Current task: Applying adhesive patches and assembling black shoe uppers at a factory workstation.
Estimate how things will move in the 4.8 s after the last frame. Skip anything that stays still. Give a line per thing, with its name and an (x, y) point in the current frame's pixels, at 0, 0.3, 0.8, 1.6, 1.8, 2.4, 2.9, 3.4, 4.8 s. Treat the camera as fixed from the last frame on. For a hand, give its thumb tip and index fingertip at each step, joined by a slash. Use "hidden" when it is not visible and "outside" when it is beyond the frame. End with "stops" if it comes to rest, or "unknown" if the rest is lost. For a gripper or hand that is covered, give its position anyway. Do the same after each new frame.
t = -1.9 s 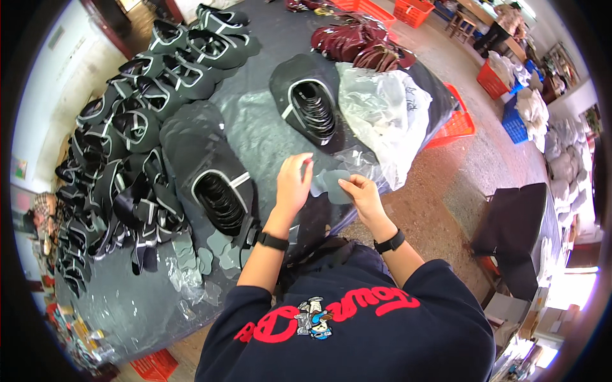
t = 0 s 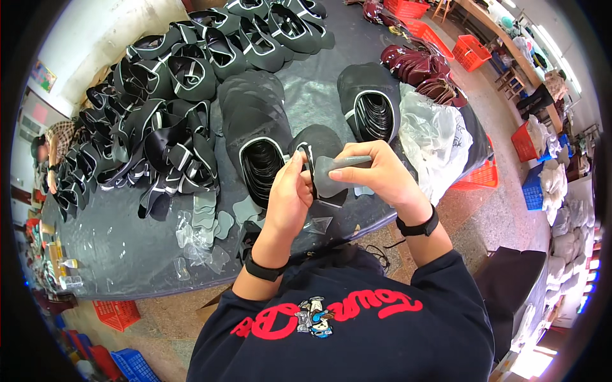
gray adhesive patch: (332, 174) (334, 172) (336, 172) (339, 164) (334, 160) (324, 161) (327, 178) (323, 184) (333, 219)
black shoe upper with white trim: (316, 153) (313, 153) (313, 151) (316, 151) (318, 152) (321, 152) (319, 170) (314, 171) (334, 192)
left hand: (291, 155)/(318, 155) (299, 160)/(323, 155) (298, 160)/(319, 151) (320, 164)/(326, 152) (311, 164)/(320, 151) (298, 163)/(310, 146) (331, 185)/(331, 177) (330, 188)/(331, 184) (322, 205)/(331, 191)
right hand: (336, 176)/(335, 172) (334, 171)/(334, 166) (339, 162)/(335, 162) (338, 159)/(334, 158) (345, 151)/(346, 156) (344, 152)/(348, 160) (331, 173)/(332, 162) (315, 172)/(321, 164) (340, 207)/(325, 194)

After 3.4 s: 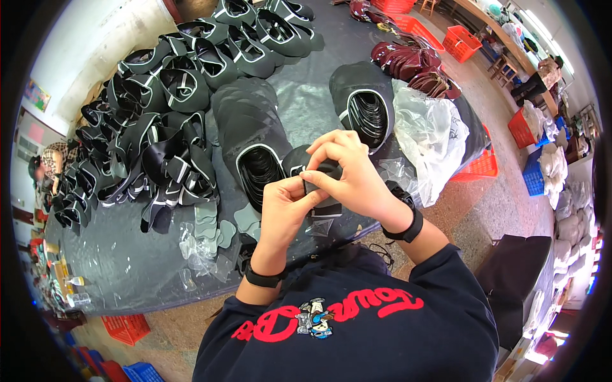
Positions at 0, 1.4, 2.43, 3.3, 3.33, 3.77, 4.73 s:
gray adhesive patch: (320, 187) (333, 222) (339, 213) (337, 227) (337, 228) (326, 217) (334, 233)
black shoe upper with white trim: (311, 175) (334, 194) (345, 199) (315, 207) (316, 207) (313, 207) (315, 217)
left hand: (328, 190)/(328, 186) (321, 209)/(328, 194) (315, 220)/(310, 178) (337, 236)/(317, 233) (336, 235)/(318, 233) (312, 211)/(319, 207) (324, 245)/(325, 210)
right hand: (311, 176)/(317, 167) (338, 209)/(322, 197) (364, 191)/(353, 189) (330, 215)/(334, 209) (329, 216)/(335, 208) (336, 214)/(329, 197) (338, 237)/(322, 225)

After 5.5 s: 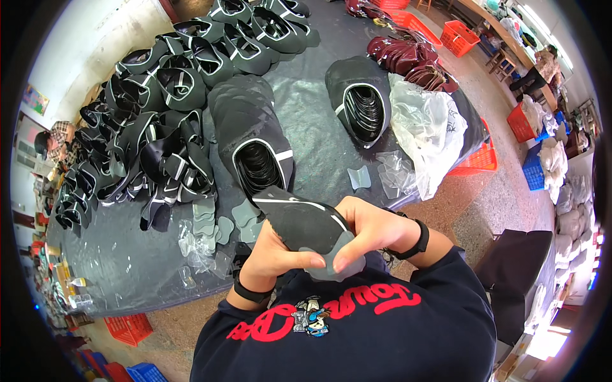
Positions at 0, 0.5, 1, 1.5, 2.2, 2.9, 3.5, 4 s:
gray adhesive patch: (333, 262) (325, 238) (326, 248) (317, 200) (320, 225) (320, 254) hidden hidden
black shoe upper with white trim: (308, 227) (318, 221) (316, 226) (320, 220) (314, 214) (296, 233) (220, 184) (258, 174)
left hand: (324, 263)/(324, 214) (305, 225)/(319, 202) (305, 216)/(320, 206) (289, 201)/(303, 186) (306, 252)/(312, 230) (307, 238)/(307, 220) (188, 335)/(181, 280) outside
right hand: (335, 263)/(317, 252) (330, 210)/(313, 219) (333, 215)/(311, 217) (332, 164)/(302, 185) (328, 250)/(312, 235) (315, 233)/(309, 238) (284, 247)/(255, 232) (287, 230)/(283, 227)

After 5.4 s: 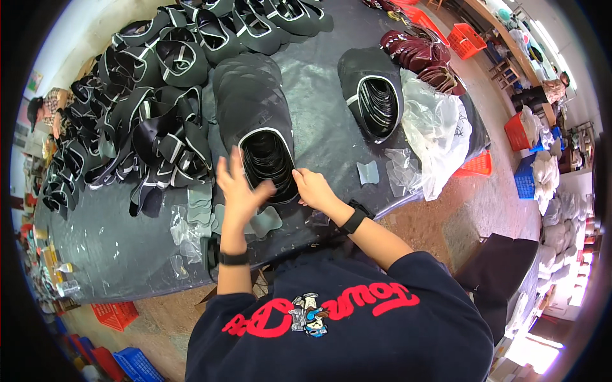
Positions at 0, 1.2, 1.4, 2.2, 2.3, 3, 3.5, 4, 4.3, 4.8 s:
black shoe upper with white trim: (370, 91) (304, 151) (312, 177) (318, 164) (317, 164) (314, 161) (314, 160) (312, 161) (310, 163) (310, 167)
gray adhesive patch: (368, 172) (368, 172) (363, 160) (340, 185) (339, 184) (329, 175) (333, 186) (328, 184) (327, 183) (324, 174)
left hand: (262, 190)/(241, 153) (304, 165)/(312, 152) (307, 171)/(318, 162) (286, 179)/(327, 168) (286, 179)/(326, 169) (306, 192)/(323, 173) (298, 185)/(317, 170) (287, 187)/(317, 174) (296, 189)/(319, 176) (294, 190)/(312, 169)
right hand: (294, 169)/(298, 172) (368, 163)/(383, 152) (367, 162)/(371, 161) (339, 183)/(343, 182) (338, 183)/(341, 182) (358, 161)/(363, 171) (340, 182)/(343, 177) (333, 178)/(342, 170) (332, 177)/(342, 169) (349, 162)/(354, 170)

